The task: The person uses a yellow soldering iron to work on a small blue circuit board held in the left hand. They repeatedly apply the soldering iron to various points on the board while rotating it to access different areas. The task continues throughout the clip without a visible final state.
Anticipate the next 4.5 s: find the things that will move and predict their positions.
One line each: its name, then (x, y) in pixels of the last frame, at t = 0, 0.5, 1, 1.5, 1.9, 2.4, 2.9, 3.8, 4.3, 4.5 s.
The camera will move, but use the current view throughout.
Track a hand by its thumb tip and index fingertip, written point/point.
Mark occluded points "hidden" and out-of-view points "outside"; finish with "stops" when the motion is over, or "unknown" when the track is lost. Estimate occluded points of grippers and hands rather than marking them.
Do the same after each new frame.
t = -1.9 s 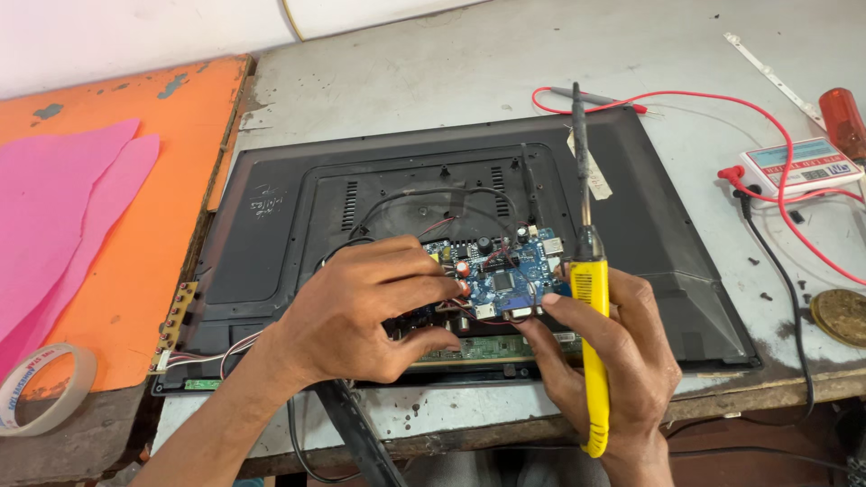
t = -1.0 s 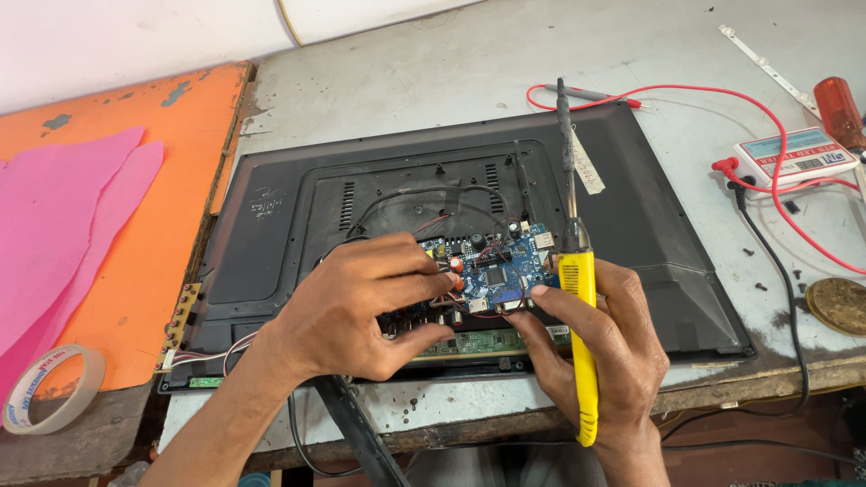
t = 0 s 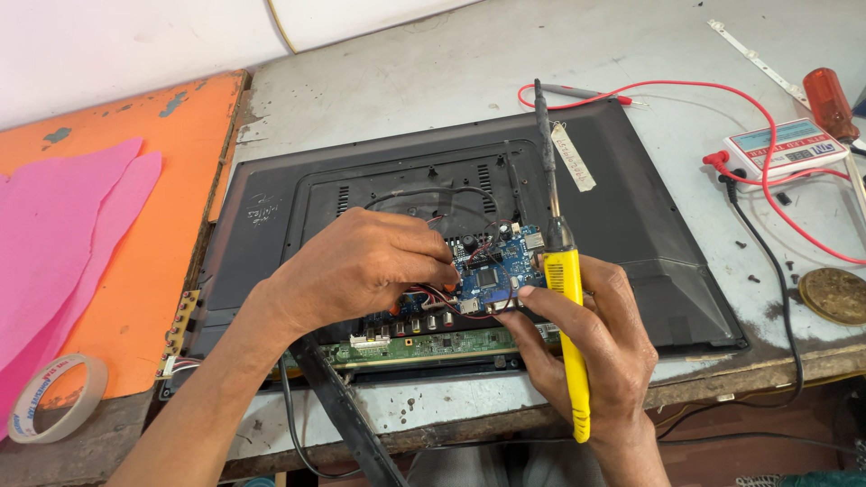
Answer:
left hand: (414, 283)/(448, 282) (417, 285)/(448, 280) (421, 284)/(451, 281) (420, 278)/(451, 280) (420, 276)/(450, 278) (420, 279)/(450, 276) (405, 277)/(443, 263) (432, 323)/(439, 290) (416, 273)/(459, 280) (420, 273)/(457, 279)

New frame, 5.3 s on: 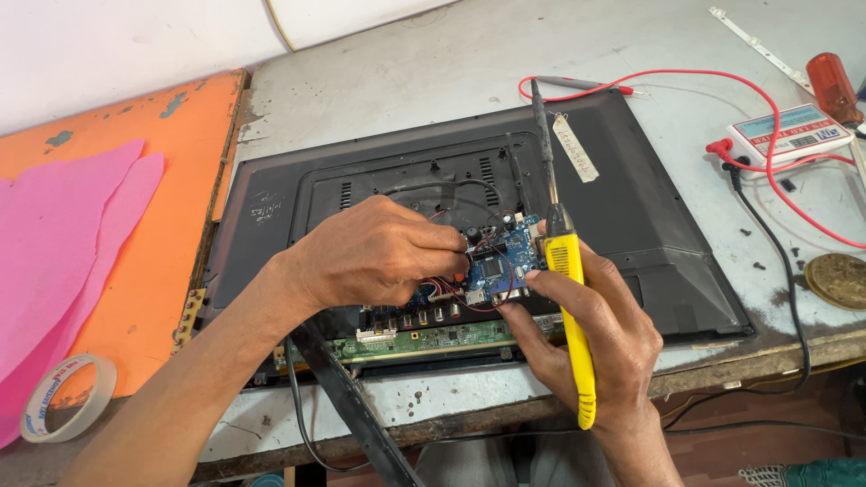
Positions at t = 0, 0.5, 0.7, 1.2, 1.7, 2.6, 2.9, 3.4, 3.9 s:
yellow soldering iron: (563, 252) (564, 250) (565, 251) (565, 251) (565, 251) (631, 340) (581, 419) (546, 372) (541, 368)
small blue circuit board: (479, 264) (479, 263) (480, 263) (480, 263) (479, 262) (471, 256) (472, 218) stops
left hand: (418, 260)/(453, 267) (420, 263)/(450, 267) (418, 283)/(451, 270) (437, 307)/(442, 239) (437, 329)/(452, 271) (430, 286)/(443, 238) (423, 243)/(443, 214) stops
right hand: (498, 306)/(535, 272) (499, 302)/(535, 272) (501, 301)/(537, 270) (504, 303)/(539, 271) (503, 303)/(538, 271) (617, 388)/(639, 334) (588, 445)/(594, 398) (554, 396)/(554, 361) (550, 391)/(550, 354)

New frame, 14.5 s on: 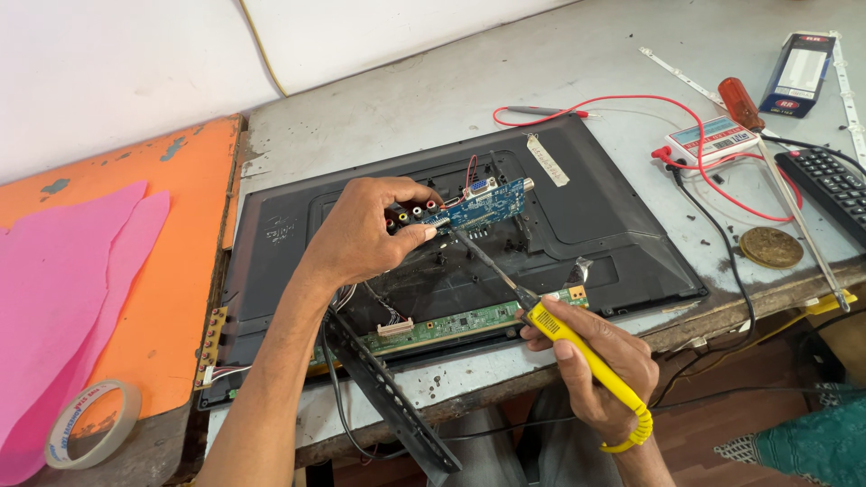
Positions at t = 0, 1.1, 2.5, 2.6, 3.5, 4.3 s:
yellow soldering iron: (544, 318) (542, 319) (541, 319) (541, 319) (644, 305) (642, 304)
small blue circuit board: (463, 212) (462, 213) (462, 213) (462, 213) (469, 244) (479, 252)
left hand: (428, 233)/(437, 212) (426, 236)/(435, 215) (426, 236)/(434, 214) (427, 235)/(435, 213) (442, 282)/(445, 240) (454, 319)/(454, 263)
right hand: (562, 331)/(552, 296) (561, 331)/(551, 297) (556, 333)/(550, 297) (557, 334)/(551, 297) (671, 348)/(657, 293) (667, 344)/(661, 287)

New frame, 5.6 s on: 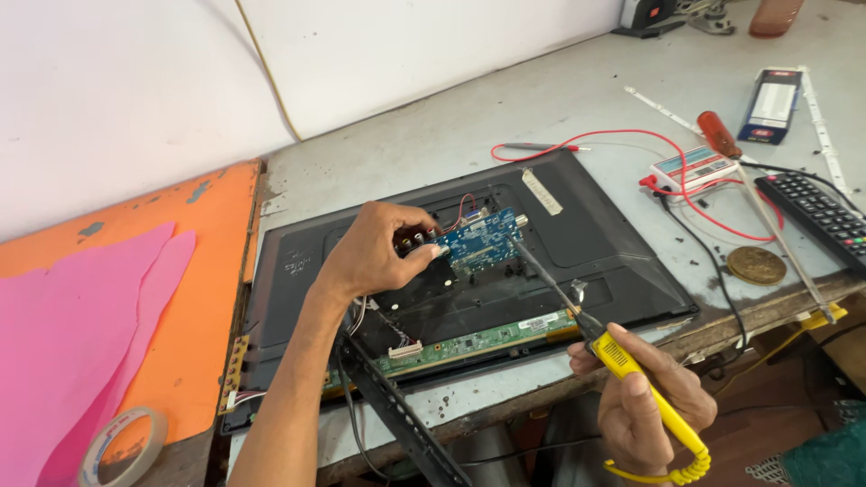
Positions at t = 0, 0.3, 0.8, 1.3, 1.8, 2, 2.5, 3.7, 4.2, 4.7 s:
yellow soldering iron: (609, 349) (558, 347) (552, 342) (574, 342) (562, 346) (559, 346) (551, 347) (548, 351) (548, 351) (541, 357)
left hand: (433, 254)/(435, 242) (437, 265)/(433, 250) (432, 262)/(438, 247) (432, 258)/(439, 249) (431, 268)/(439, 251) (432, 274)/(440, 251) stops
right hand: (640, 372)/(618, 327) (581, 361)/(567, 324) (572, 352)/(554, 317) (597, 355)/(578, 317) (585, 362)/(568, 325) (582, 362)/(564, 323) (570, 360)/(555, 324) (562, 363)/(559, 326) (564, 365)/(559, 327) (555, 364)/(552, 335)

